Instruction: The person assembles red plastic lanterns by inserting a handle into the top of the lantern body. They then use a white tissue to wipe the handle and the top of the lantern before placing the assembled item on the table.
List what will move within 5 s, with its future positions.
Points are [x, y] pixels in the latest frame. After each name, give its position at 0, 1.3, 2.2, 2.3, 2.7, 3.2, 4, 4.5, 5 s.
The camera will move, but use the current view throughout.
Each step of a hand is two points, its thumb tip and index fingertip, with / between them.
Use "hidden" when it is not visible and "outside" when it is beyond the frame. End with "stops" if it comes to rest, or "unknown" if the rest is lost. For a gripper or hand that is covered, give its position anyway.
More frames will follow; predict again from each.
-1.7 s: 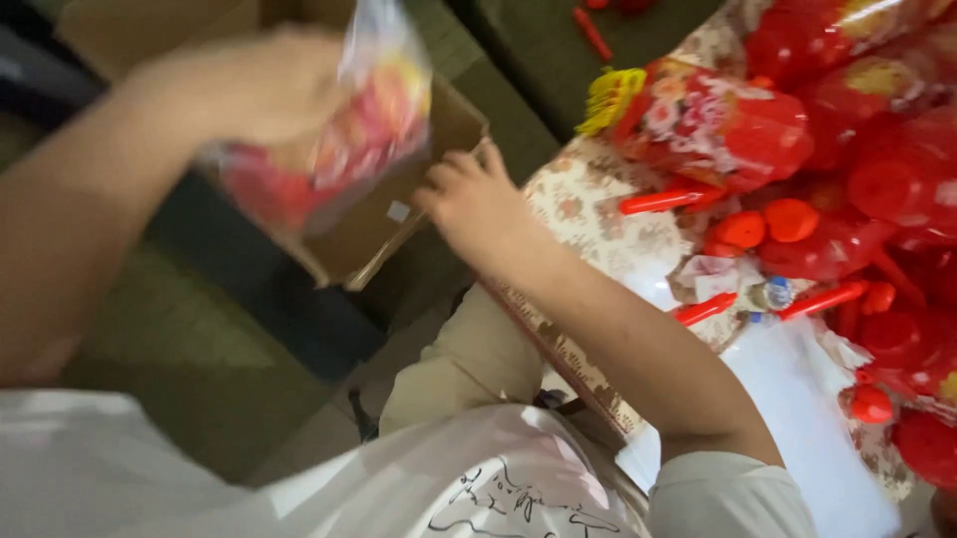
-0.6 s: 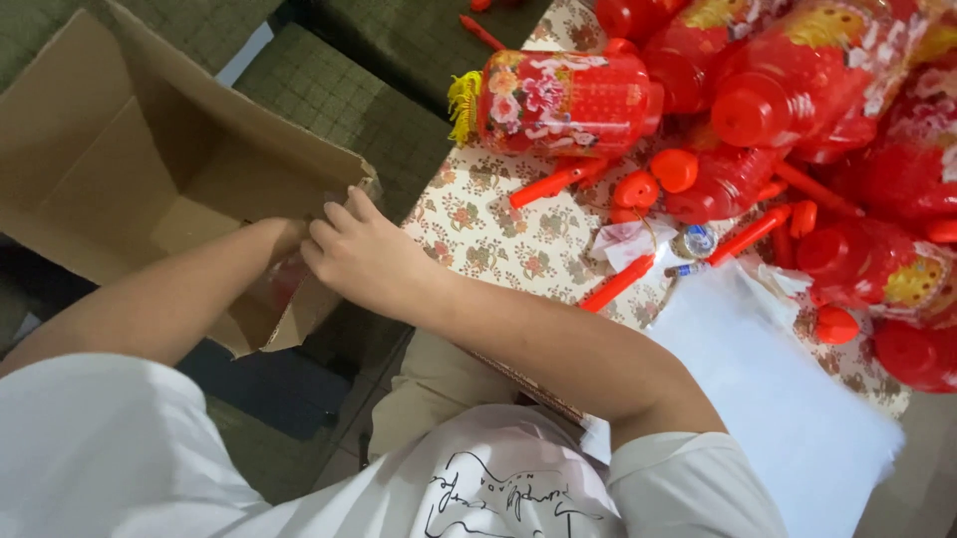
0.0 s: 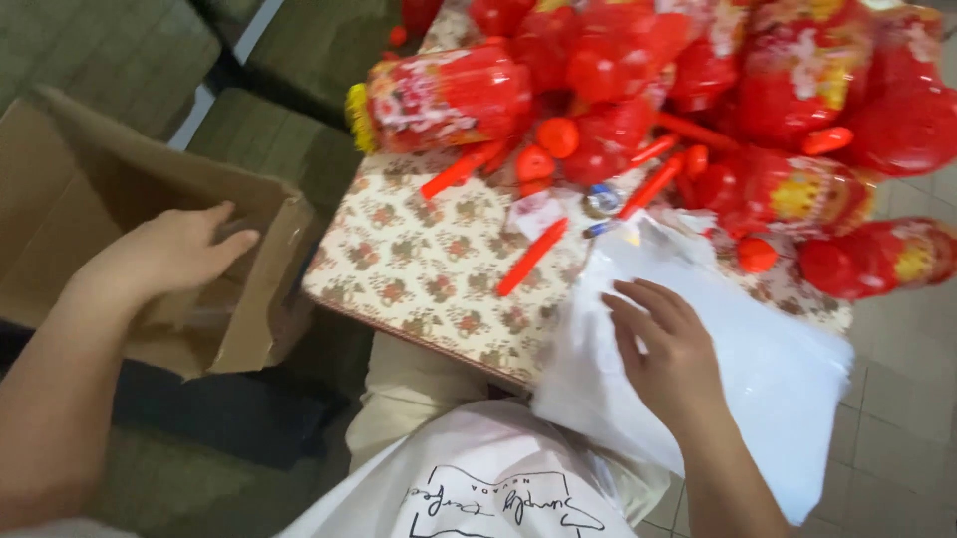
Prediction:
red floral lantern with yellow tassel: [446, 99] [446, 99] [446, 99] [446, 99] [446, 99] [476, 99] [465, 129] [454, 265] [449, 260]
red tube lantern handle: [532, 257] [532, 257] [532, 257] [532, 257] [532, 257] [545, 260] [603, 294] [688, 350] [689, 329]
small red handle tip cap: [559, 229] [559, 229] [559, 229] [559, 229] [559, 229] [574, 233] [601, 246] [654, 324] [657, 305]
round red lantern lid on wire: [534, 167] [534, 167] [534, 167] [534, 167] [534, 167] [534, 167] [566, 204] [602, 334] [626, 339]
left hand: [258, 236]/[231, 209] [643, 369]/[653, 359] [626, 358]/[629, 353] [605, 328]/[611, 320] [515, 160]/[536, 108] [506, 153]/[520, 59] [492, 197]/[511, 92] [467, 331]/[519, 243] [587, 362]/[626, 289]
right hand: [612, 319]/[598, 303] [671, 380]/[678, 345] [663, 369]/[671, 338] [667, 359]/[671, 333] [581, 268]/[577, 243] [538, 261]/[543, 259] [606, 315]/[603, 304] [710, 371]/[704, 345] [714, 354]/[709, 326]

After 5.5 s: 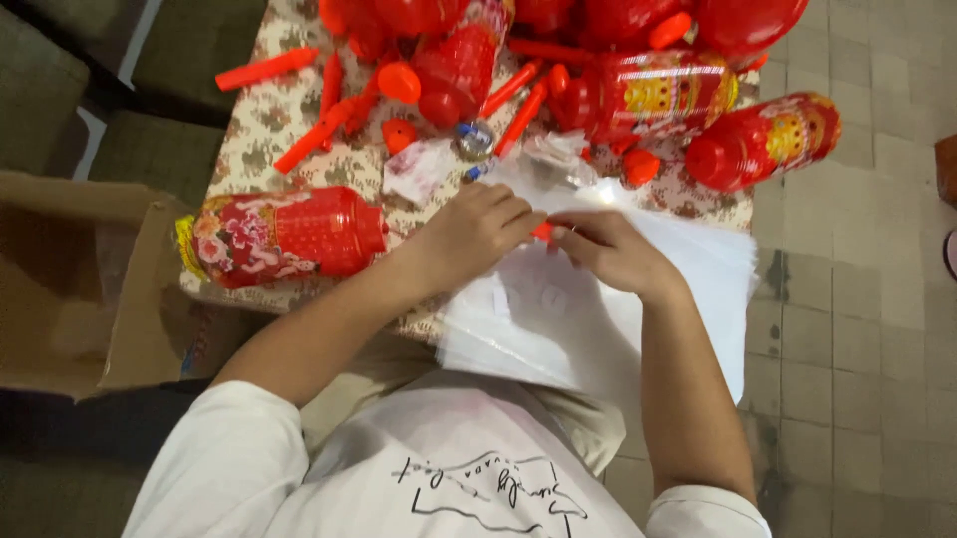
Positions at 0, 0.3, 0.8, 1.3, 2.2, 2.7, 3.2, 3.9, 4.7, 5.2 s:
red tube lantern handle: [559, 235] [543, 231] [548, 232] [545, 230] [536, 226] [531, 220] [530, 218] [529, 216] [535, 220] [554, 203]
small red handle tip cap: [540, 230] [525, 229] [519, 228] [514, 226] [509, 226] [509, 220] [509, 219] [510, 219] [503, 204] [501, 201]
left hand: [540, 239]/[534, 224] [529, 240]/[521, 220] [524, 239]/[512, 221] [520, 236]/[512, 218] [515, 223]/[494, 227] [514, 219]/[492, 225] [511, 214]/[491, 223] [509, 210]/[490, 222] [513, 209]/[504, 198] [507, 209]/[506, 187]
right hand: [554, 234]/[545, 239] [536, 229]/[529, 249] [525, 240]/[521, 223] [534, 239]/[529, 231] [519, 234]/[522, 222] [522, 231]/[520, 214] [523, 228]/[521, 210] [520, 226]/[515, 207] [523, 217]/[521, 196] [530, 202]/[538, 177]

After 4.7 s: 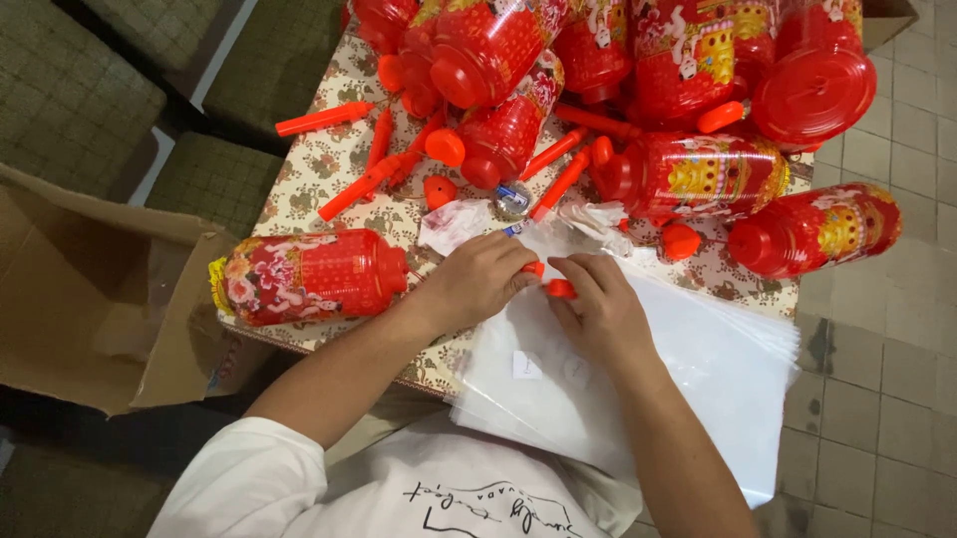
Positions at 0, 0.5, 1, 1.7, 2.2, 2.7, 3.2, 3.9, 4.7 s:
red tube lantern handle: [565, 290] [587, 277] [578, 255] [572, 258] [573, 261] [573, 262] [570, 258] stops
blue and white battery: [513, 196] [513, 196] [513, 196] hidden hidden [537, 226] [560, 247] hidden hidden
blue and white battery: [514, 229] hidden hidden hidden hidden hidden hidden [518, 224] [538, 231]
left hand: [544, 277]/[536, 262] [537, 273]/[539, 251] [506, 228]/[518, 218] [501, 220]/[516, 211] [515, 211]/[529, 198] [532, 232]/[540, 205] [543, 241]/[561, 216] [504, 246]/[518, 234] [529, 212]/[537, 205]
right hand: [553, 282]/[553, 262] [562, 270]/[572, 246] [569, 258]/[578, 216] [564, 265]/[560, 232] [565, 266]/[564, 229] [551, 272]/[569, 240] [552, 270]/[565, 240] [555, 269]/[566, 241] [553, 268]/[558, 245]

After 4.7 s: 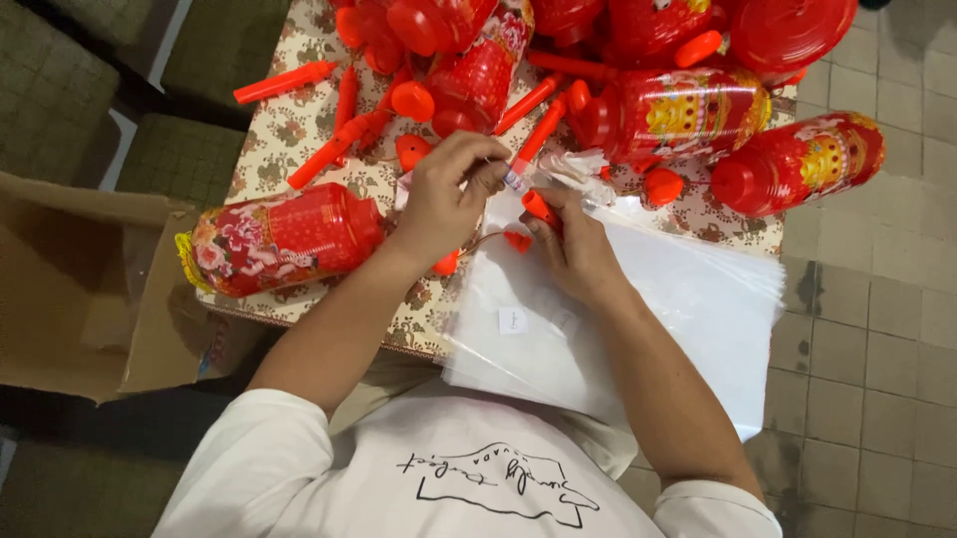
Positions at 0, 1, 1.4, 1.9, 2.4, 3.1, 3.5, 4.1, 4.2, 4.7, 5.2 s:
red tube lantern handle: [543, 212] [547, 207] [542, 213] [565, 200] [560, 207] [550, 222] [543, 220] [538, 218] [537, 220] [546, 225] [545, 221]
small red handle tip cap: [517, 241] [517, 241] [517, 241] [517, 241] [512, 199] [522, 211] [507, 208] [517, 208] [516, 211] [514, 209] [509, 214]
blue and white battery: [511, 179] [507, 163] [523, 190] [555, 186] [539, 196] hidden hidden hidden hidden hidden hidden
left hand: [501, 161]/[510, 153] [485, 155]/[490, 146] [521, 181]/[524, 167] [514, 198]/[528, 167] [518, 214]/[527, 193] [526, 220]/[525, 208] [519, 224]/[525, 198] [523, 216]/[521, 204] [524, 220]/[523, 205] [521, 220]/[522, 209] [516, 224]/[514, 213]
right hand: [532, 221]/[536, 197] [540, 218]/[544, 188] [533, 224]/[537, 196] [556, 207]/[559, 183] [546, 212]/[552, 179] [531, 227]/[533, 208] [534, 231]/[538, 203] [537, 221]/[531, 210] [537, 221]/[531, 212] [533, 225]/[534, 213] [529, 228]/[533, 209]

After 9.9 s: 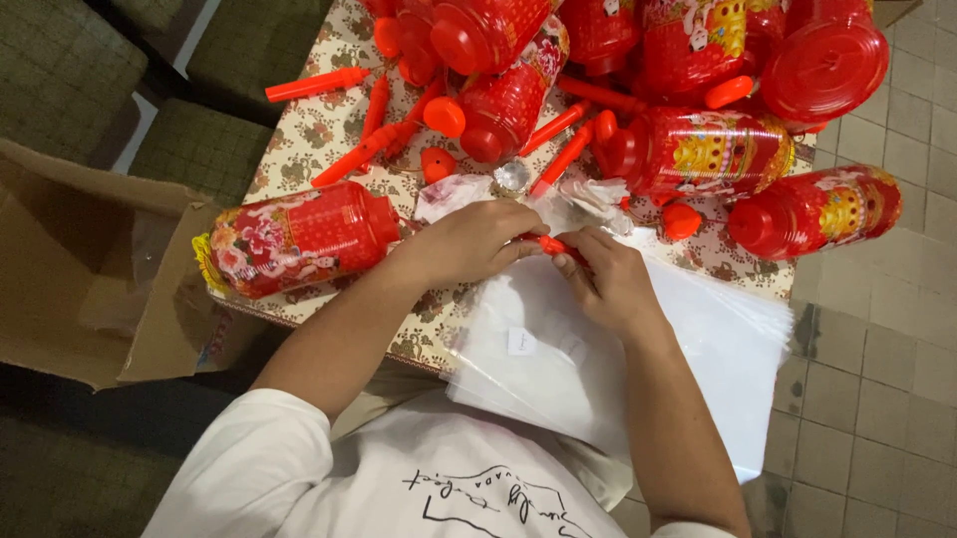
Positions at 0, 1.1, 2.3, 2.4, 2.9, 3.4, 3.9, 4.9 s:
red floral lantern with yellow tassel: [302, 239] [302, 239] [302, 239] [302, 239] [345, 208] [362, 214] [362, 214] [387, 224]
red tube lantern handle: [564, 251] [558, 244] [560, 247] [559, 242] [599, 219] [601, 218] [602, 217] [624, 226]
small red handle tip cap: [540, 241] [537, 237] [542, 239] [546, 234] [591, 196] [596, 195] [596, 197] [624, 206]
round red lantern lid on wire: hidden hidden hidden hidden [513, 212] [524, 211] [526, 213] [548, 215]
left hand: [542, 251]/[540, 242] [541, 250]/[533, 241] [541, 246]/[534, 238] [546, 243]/[542, 230] [530, 233]/[530, 178] [556, 235]/[538, 187] [556, 236]/[540, 188] [420, 289]/[419, 170]
right hand: [554, 257]/[555, 245] [552, 252]/[554, 229] [551, 254]/[553, 239] [552, 250]/[554, 231] [609, 233]/[585, 217] [604, 234]/[581, 233] [608, 236]/[586, 242] [629, 243]/[606, 247]

